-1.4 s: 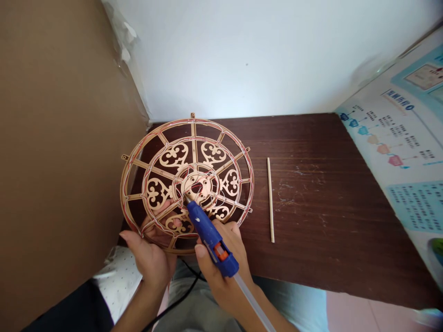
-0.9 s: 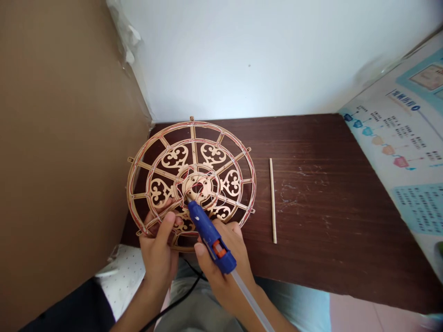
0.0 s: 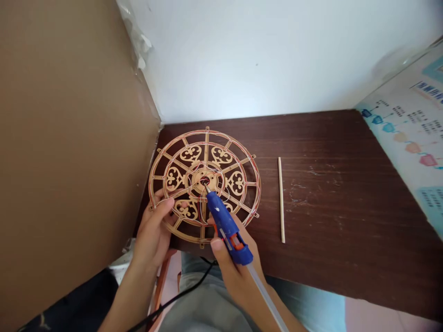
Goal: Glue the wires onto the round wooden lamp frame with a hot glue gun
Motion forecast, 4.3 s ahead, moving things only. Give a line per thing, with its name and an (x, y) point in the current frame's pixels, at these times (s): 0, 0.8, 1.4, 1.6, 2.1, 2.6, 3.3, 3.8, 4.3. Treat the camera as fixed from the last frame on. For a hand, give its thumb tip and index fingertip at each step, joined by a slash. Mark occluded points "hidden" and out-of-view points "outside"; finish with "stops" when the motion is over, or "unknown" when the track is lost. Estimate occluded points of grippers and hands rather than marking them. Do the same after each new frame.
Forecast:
blue hot glue gun: (227, 228) (224, 230) (217, 227) (218, 227) (219, 228) stops
left hand: (173, 196)/(174, 188) (186, 187)/(165, 172) (187, 189)/(158, 173) (186, 189)/(156, 173) (183, 192)/(154, 174) stops
right hand: (212, 236)/(208, 225) (210, 240)/(212, 240) (205, 232)/(207, 240) (205, 232)/(205, 238) (207, 230)/(205, 235) (207, 231)/(206, 237) (207, 231)/(210, 244) (208, 232)/(208, 241) (208, 233)/(208, 240)

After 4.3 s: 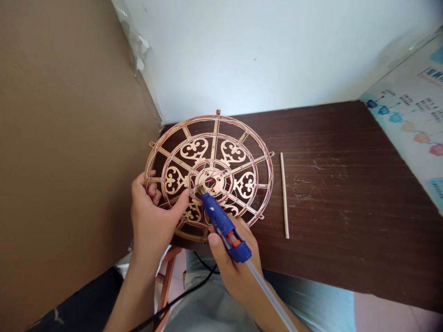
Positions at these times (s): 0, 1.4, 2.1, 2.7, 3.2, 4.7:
round wooden lamp frame with wires: (210, 182) (209, 184) (201, 175) (239, 210) (277, 229) (308, 265)
blue hot glue gun: (224, 227) (291, 247) (263, 243) (244, 230) stops
left hand: (186, 191)/(156, 173) (165, 183)/(170, 180) (152, 197)/(155, 189) (166, 214)/(173, 201) (187, 227)/(195, 213) (211, 246)/(215, 225)
right hand: (211, 230)/(212, 238) (304, 274)/(298, 263) (287, 268)/(276, 255) (268, 267)/(249, 245) unknown

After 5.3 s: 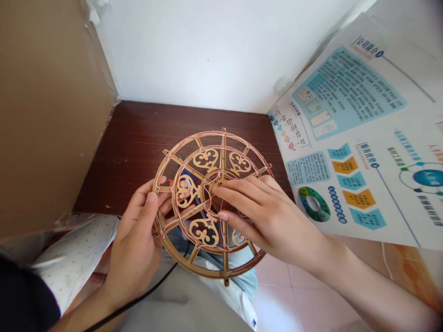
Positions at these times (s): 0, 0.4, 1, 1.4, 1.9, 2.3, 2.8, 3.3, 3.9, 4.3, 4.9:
right hand: (219, 213)/(210, 196) (222, 214)/(212, 204) (224, 216)/(218, 202) (228, 216)/(223, 195) (226, 219)/(219, 200) (222, 224)/(214, 204) (220, 225)/(207, 203) (218, 231)/(205, 206) (220, 234)/(207, 209) (219, 234)/(208, 212) (221, 236)/(206, 207)

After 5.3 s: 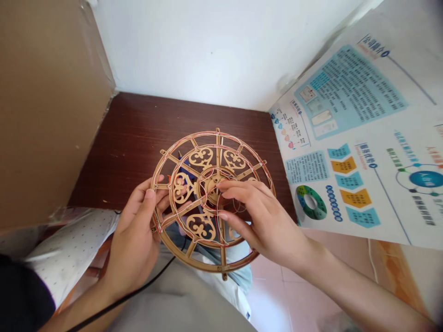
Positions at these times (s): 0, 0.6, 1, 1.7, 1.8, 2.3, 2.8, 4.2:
left hand: (158, 184)/(163, 178) (153, 189)/(158, 180) (152, 193)/(157, 183) (150, 194)/(155, 184) (150, 194)/(156, 183) (145, 192)/(150, 183) (140, 189)/(146, 180) (133, 194)/(140, 180)
right hand: (219, 214)/(221, 202) (229, 220)/(224, 216) (228, 218)/(216, 208) (233, 222)/(212, 208) (232, 223)/(211, 209) (227, 219)/(206, 206) (217, 212)/(204, 197) (222, 214)/(204, 201)

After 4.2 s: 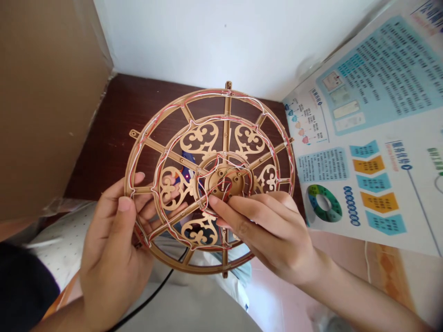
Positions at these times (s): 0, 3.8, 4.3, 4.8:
left hand: (133, 192)/(140, 176) (152, 227)/(143, 209) (133, 222)/(141, 208) (137, 217)/(141, 203)

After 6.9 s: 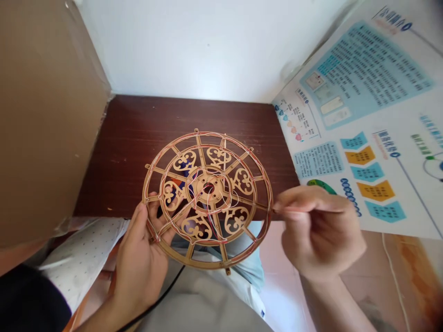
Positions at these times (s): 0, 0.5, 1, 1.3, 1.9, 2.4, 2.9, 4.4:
round wooden lamp frame with wires: (208, 190) (208, 188) (216, 185) (222, 184) (216, 184) (215, 182) (217, 179) (204, 167)
left hand: (146, 204)/(158, 196) (146, 199)/(160, 191) (145, 198)/(168, 187) (164, 205)/(185, 195) (178, 212)/(188, 197) (195, 232)/(189, 198) (187, 229)/(195, 216) (196, 222)/(192, 207)
right hand: (284, 206)/(282, 216) (284, 214)/(246, 201) (290, 206)/(256, 193) (295, 206)/(261, 194) (288, 212)/(253, 196) (287, 207)/(252, 194) (297, 188)/(256, 186) (216, 244)/(206, 237)

